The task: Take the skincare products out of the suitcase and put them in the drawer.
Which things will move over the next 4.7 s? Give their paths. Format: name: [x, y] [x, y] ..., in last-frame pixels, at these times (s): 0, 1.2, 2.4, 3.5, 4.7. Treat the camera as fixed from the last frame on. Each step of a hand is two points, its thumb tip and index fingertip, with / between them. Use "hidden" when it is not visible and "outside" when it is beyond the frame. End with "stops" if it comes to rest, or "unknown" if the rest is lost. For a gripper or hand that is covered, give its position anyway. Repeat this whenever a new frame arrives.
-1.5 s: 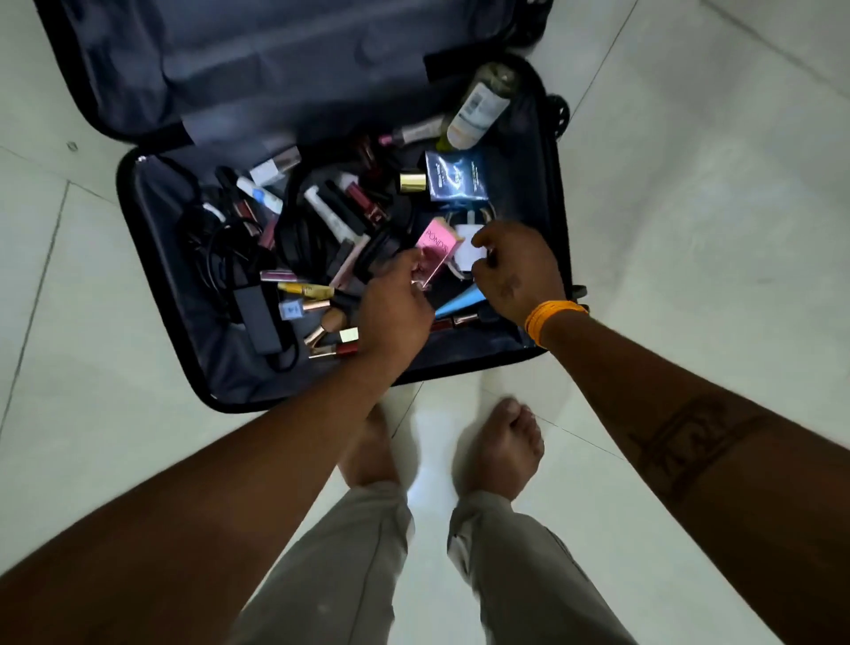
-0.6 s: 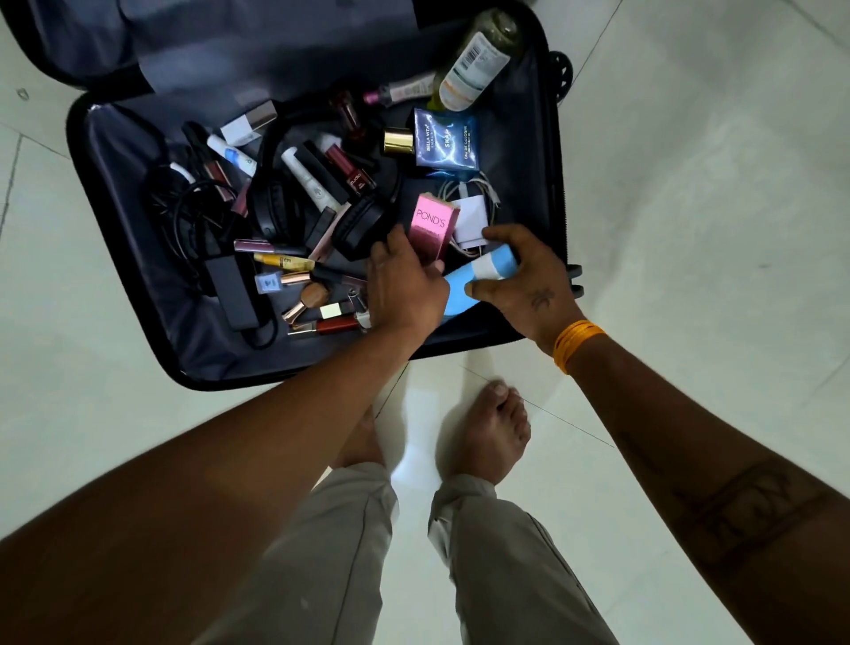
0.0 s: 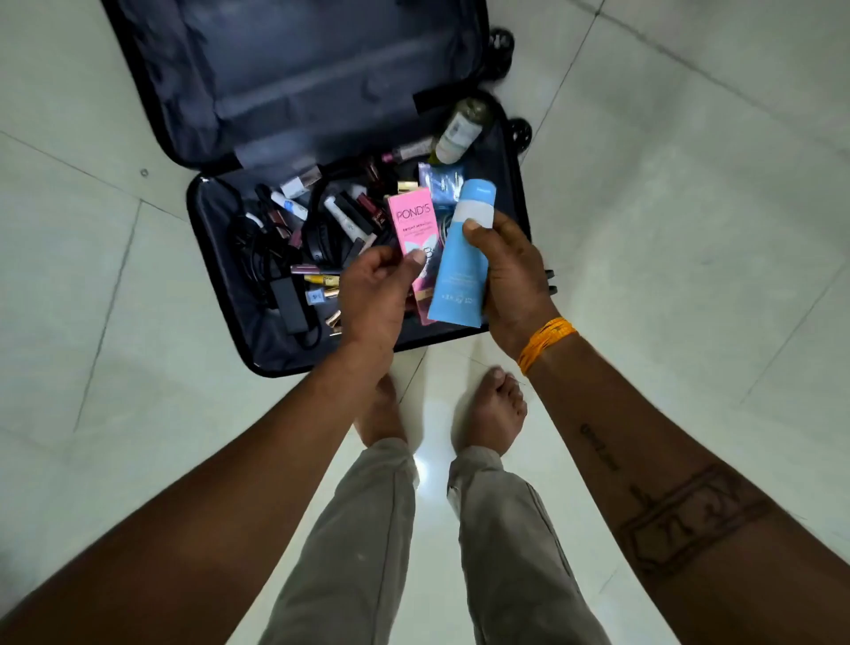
pink Pond's BB cream box: [417, 246] hidden hidden outside outside
light blue tube: [464, 255] hidden hidden outside outside

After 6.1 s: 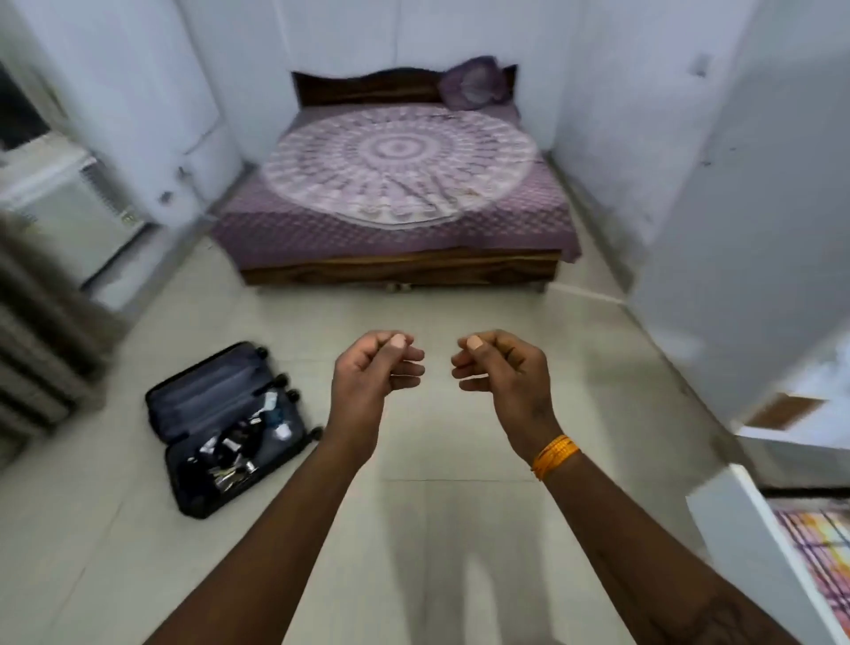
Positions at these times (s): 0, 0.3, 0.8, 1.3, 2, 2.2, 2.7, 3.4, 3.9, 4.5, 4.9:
blue perfume bottle with gold cap: [272, 418] [272, 418] [272, 418] [272, 418] [272, 418] [272, 418] [264, 421] [234, 400] [164, 292] [168, 199] [243, 210]
yellow Garnier bottle: [271, 400] [271, 400] [271, 400] [271, 400] [271, 400] [271, 400] [261, 408] [246, 382] [182, 282] [207, 202] [276, 216]
left hand: [385, 343]/[400, 347] [213, 350]/[230, 350] [119, 318]/[135, 323] [140, 331]/[148, 331] [240, 397]/[242, 397] [263, 416]/[262, 424] [267, 420]/[266, 424] [232, 403]/[231, 403] [161, 287]/[165, 300] [164, 198]/[171, 204] [242, 208]/[249, 212]
right hand: [465, 340]/[452, 348] [293, 322]/[289, 332] [213, 286]/[211, 294] [202, 307]/[200, 312] [262, 396]/[260, 394] [278, 413]/[272, 408] [272, 405]/[260, 404] [241, 378]/[248, 386] [183, 280]/[184, 283] [208, 201]/[209, 202] [276, 220]/[282, 223]

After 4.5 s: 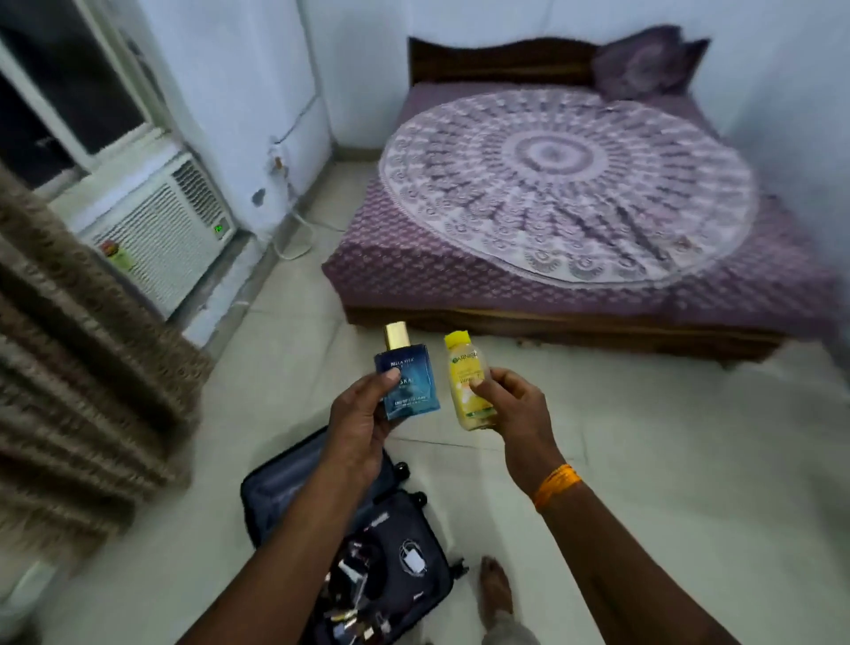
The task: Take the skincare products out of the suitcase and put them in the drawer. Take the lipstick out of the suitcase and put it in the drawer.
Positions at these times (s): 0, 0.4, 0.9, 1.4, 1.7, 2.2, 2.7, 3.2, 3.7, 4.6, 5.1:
blue perfume bottle with gold cap: [406, 380] [621, 488] outside hidden hidden hidden hidden hidden hidden hidden hidden
yellow Garnier bottle: [469, 382] [731, 542] hidden hidden hidden hidden hidden hidden hidden hidden hidden
left hand: [399, 378]/[399, 376] [604, 468]/[595, 455] outside unknown
right hand: [475, 384]/[471, 379] [725, 547]/[721, 539] outside unknown

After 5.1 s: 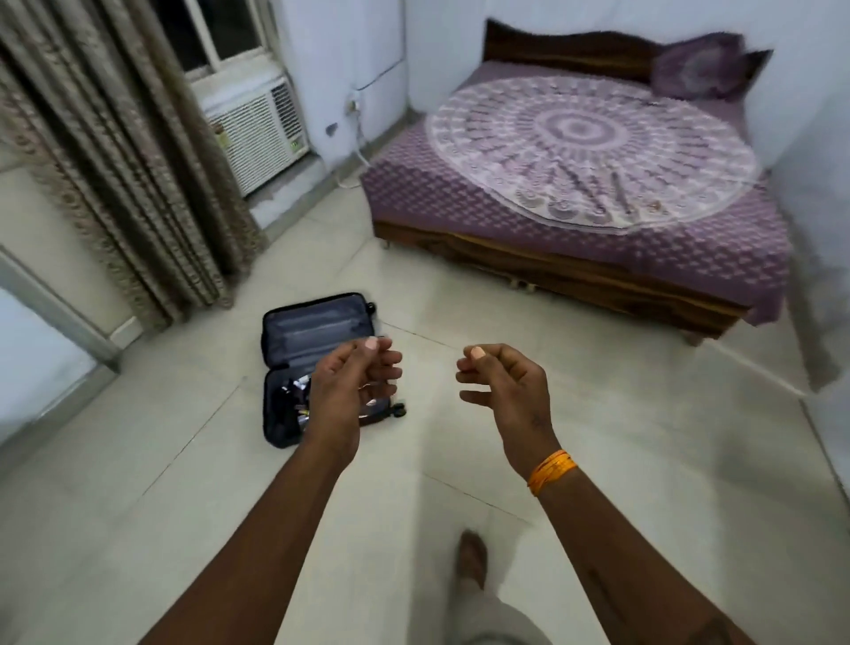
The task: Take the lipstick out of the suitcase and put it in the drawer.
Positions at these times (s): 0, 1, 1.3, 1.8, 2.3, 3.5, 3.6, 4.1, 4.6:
tan nail polish with rose-gold cap: hidden hidden hidden [305, 406] [314, 421] [301, 407] [299, 405] [294, 395] [320, 373]
pale blue nail polish with rose-gold cap: hidden hidden hidden hidden [300, 417] [311, 416] [309, 417] [312, 399] [344, 381]
silver glitter nail polish: hidden [326, 414] [326, 414] [326, 414] [331, 416] hidden hidden [316, 396] [343, 386]
left hand: [366, 341]/[383, 345] [239, 292]/[247, 294] [252, 328]/[258, 332] [302, 402]/[303, 404] [311, 423]/[311, 422] [306, 412]/[301, 408] [306, 409]/[300, 406] [301, 402]/[297, 399] [322, 380]/[320, 378]
right hand: [472, 348]/[462, 354] [297, 282]/[296, 288] [303, 315]/[300, 318] [328, 392]/[327, 396] [326, 419]/[334, 415] [313, 417]/[313, 411] [314, 416]/[312, 411] [308, 401]/[312, 398] [339, 374]/[341, 376]

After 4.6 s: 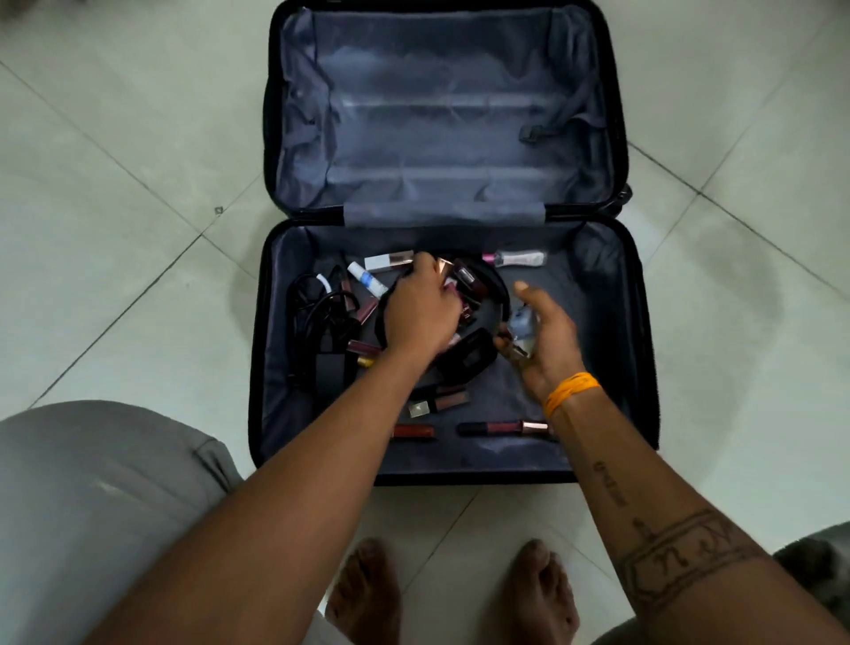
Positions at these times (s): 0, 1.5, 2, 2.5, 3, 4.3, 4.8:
tan nail polish with rose-gold cap: [442, 270] [487, 282] [477, 263] [498, 5] hidden hidden hidden
dark red nail polish: [464, 307] [511, 281] [505, 265] [577, 63] hidden hidden hidden
pale blue nail polish with rose-gold cap: [522, 323] hidden [570, 364] outside hidden hidden hidden
grey nail polish with rose-gold cap: [535, 428] [543, 419] [539, 378] outside hidden hidden hidden
silver glitter nail polish: [519, 347] hidden hidden outside hidden hidden hidden
left hand: [446, 293]/[439, 286] [525, 292]/[513, 298] [518, 270]/[503, 281] outside/[598, 80] unknown
right hand: [509, 295]/[512, 302] [558, 410]/[564, 402] [536, 367]/[552, 382] outside unknown

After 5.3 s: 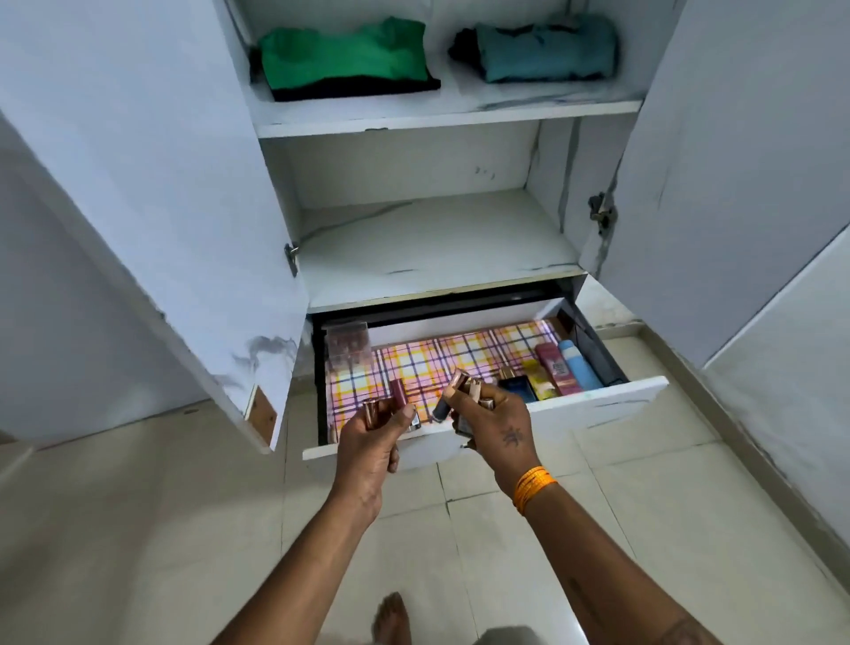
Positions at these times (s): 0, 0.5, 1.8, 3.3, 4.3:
tan nail polish with rose-gold cap: [372, 414] [381, 359] hidden [429, 344] [401, 345]
dark red nail polish: [401, 399] [395, 350] [390, 351] [386, 345] hidden
pale blue nail polish with rose-gold cap: [474, 391] [439, 336] hidden [436, 344] [426, 347]
grey nail polish with rose-gold cap: [448, 398] [427, 348] [408, 349] [400, 347] hidden
silver glitter nail polish: [464, 423] hidden hidden [457, 352] hidden
left hand: [413, 406]/[403, 411] [406, 358]/[400, 360] [389, 373]/[385, 363] [435, 353]/[425, 346] [411, 364]/[411, 354]
right hand: [448, 389]/[445, 412] [428, 340]/[431, 356] [413, 361]/[408, 357] [443, 347]/[446, 339] [436, 356]/[426, 343]

